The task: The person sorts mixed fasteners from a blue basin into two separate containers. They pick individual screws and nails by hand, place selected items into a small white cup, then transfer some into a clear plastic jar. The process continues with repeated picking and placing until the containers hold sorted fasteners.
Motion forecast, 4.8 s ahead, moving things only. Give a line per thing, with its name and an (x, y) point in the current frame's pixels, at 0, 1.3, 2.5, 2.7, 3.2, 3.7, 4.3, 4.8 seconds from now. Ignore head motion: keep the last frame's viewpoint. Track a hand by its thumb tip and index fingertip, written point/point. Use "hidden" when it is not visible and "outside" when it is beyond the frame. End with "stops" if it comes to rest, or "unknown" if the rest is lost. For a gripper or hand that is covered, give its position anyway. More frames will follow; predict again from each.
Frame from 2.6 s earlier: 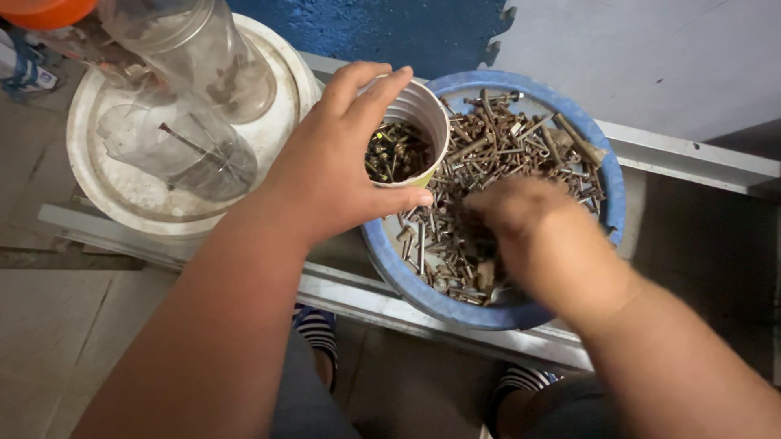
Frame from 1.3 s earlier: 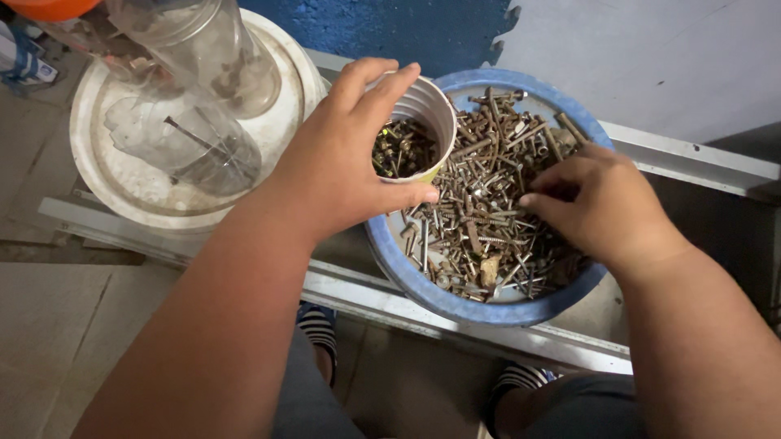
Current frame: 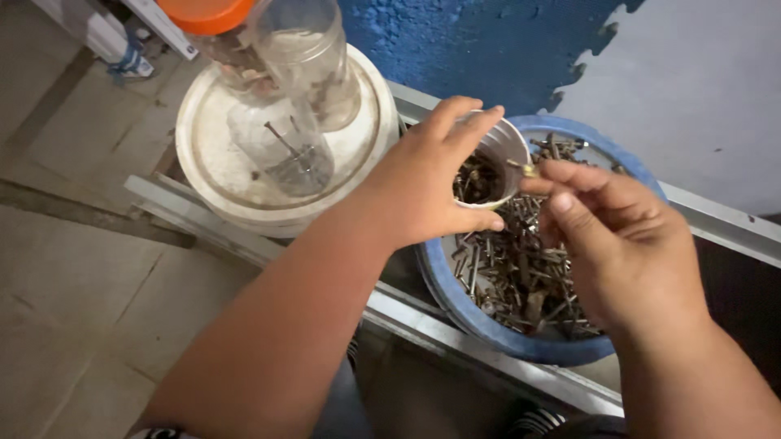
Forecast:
right hand: (560, 199)/(552, 171) (535, 216)/(541, 173) (546, 221)/(559, 184) (541, 224)/(554, 187) (500, 266)/(514, 219) (573, 226)/(591, 193) (520, 245)/(538, 206) (507, 271)/(509, 225)

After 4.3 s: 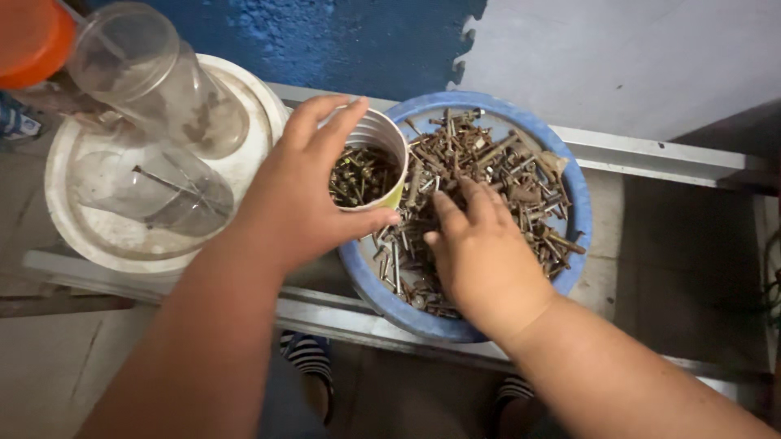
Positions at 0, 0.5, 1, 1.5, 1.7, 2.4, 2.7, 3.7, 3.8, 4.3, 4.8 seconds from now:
right hand: (432, 236)/(443, 193) (422, 267)/(415, 220) (447, 254)/(436, 227) (500, 202)/(501, 183) (520, 183)/(526, 172) (490, 212)/(476, 197) (511, 191)/(511, 173) (421, 194)/(423, 162) (423, 196)/(419, 162) (582, 148)/(587, 129) (506, 224)/(493, 184)

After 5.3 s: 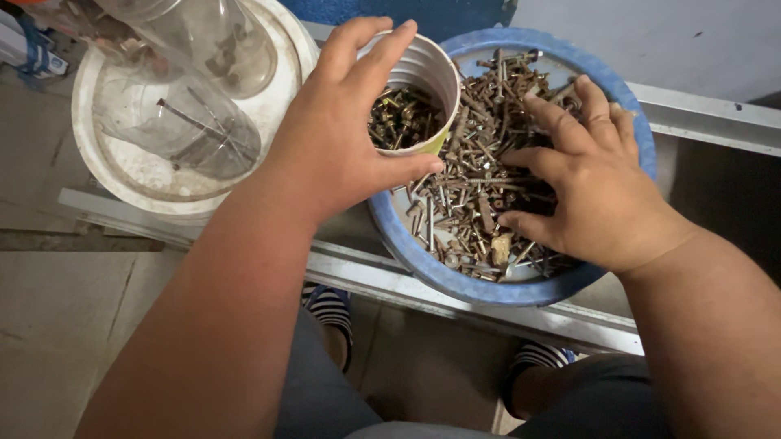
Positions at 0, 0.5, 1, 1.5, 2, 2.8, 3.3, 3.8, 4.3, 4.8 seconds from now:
right hand: (512, 224)/(509, 163) (520, 207)/(525, 168) (566, 141)/(577, 126) (541, 200)/(544, 133) (576, 134)/(579, 108) (534, 192)/(529, 156) (554, 162)/(565, 124) (520, 175)/(518, 143) (579, 135)/(571, 109) (485, 212)/(453, 181)

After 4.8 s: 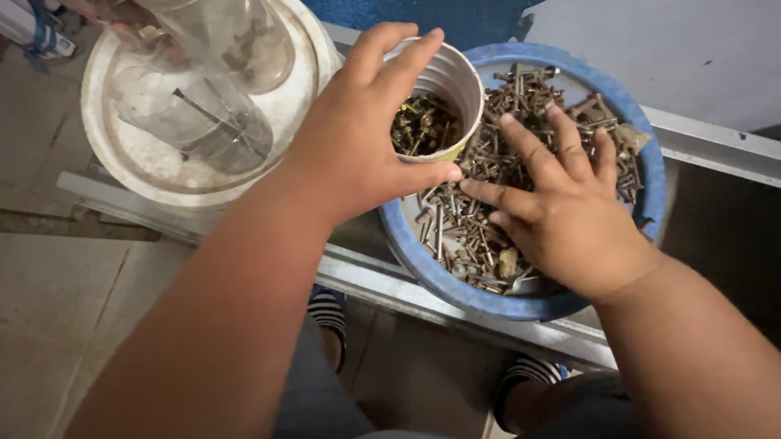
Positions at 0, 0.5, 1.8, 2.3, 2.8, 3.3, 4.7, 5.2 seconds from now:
right hand: (496, 220)/(468, 187) (551, 169)/(536, 148) (508, 201)/(513, 182) (526, 199)/(549, 146) (501, 213)/(513, 160) (580, 159)/(596, 125) (543, 186)/(559, 138) (510, 209)/(490, 176)

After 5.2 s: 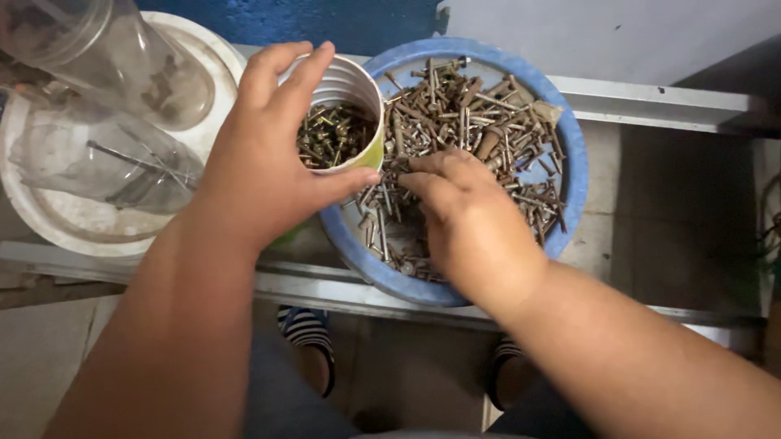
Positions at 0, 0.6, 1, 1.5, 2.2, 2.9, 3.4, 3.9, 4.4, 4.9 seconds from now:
small white cup: (339, 118) (336, 114) (338, 116) (337, 116) (340, 113) (340, 116) (338, 115) (339, 120) (341, 113) (249, 84)
left hand: (372, 184)/(330, 48) (370, 181)/(326, 51) (371, 180)/(325, 53) (370, 181)/(322, 49) (374, 180)/(332, 48) (373, 182)/(328, 52) (372, 185)/(326, 49) (344, 190)/(304, 137) (345, 188)/(311, 153) (301, 168)/(251, 147)
right hand: (435, 206)/(406, 178) (519, 249)/(541, 162) (477, 267)/(529, 180) (490, 248)/(496, 179) (483, 187)/(490, 167) (525, 128)/(516, 108) (579, 148)/(566, 134) (579, 126)/(584, 115) (539, 116)/(547, 107) (498, 82)/(504, 84)

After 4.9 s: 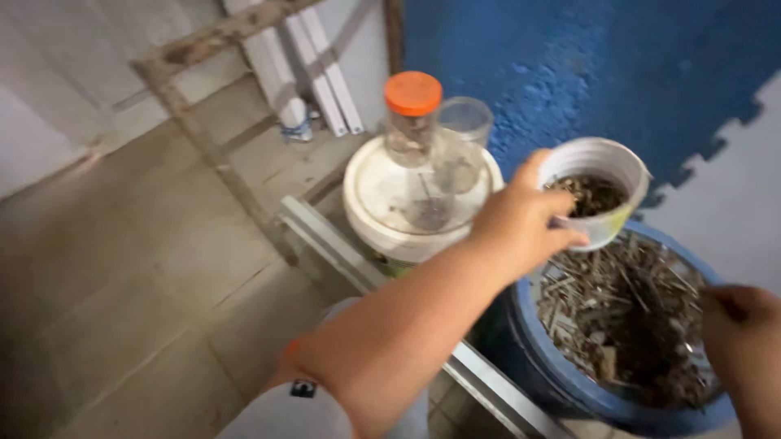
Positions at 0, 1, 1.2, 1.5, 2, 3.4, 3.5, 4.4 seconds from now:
small white cup: (591, 193) (401, 137) (404, 138) (404, 147) stops
clear open plastic jar: (461, 143) (461, 143) (461, 143) (461, 143) (461, 143) (461, 143) (496, 133) (684, 119)
left hand: (588, 245)/(568, 219) (409, 157)/(393, 139) (411, 159)/(399, 142) (508, 229)/(504, 170) (639, 414)/(696, 392) (497, 101)/(491, 97) (497, 113)/(482, 96) (632, 170)/(647, 163)
right hand: (707, 295)/(711, 300) (705, 287)/(708, 291) (698, 283)/(703, 284) (700, 297)/(711, 288) (708, 318)/(711, 309) (720, 328)/(729, 323) (720, 323)/(731, 318) (752, 300)/(753, 287)

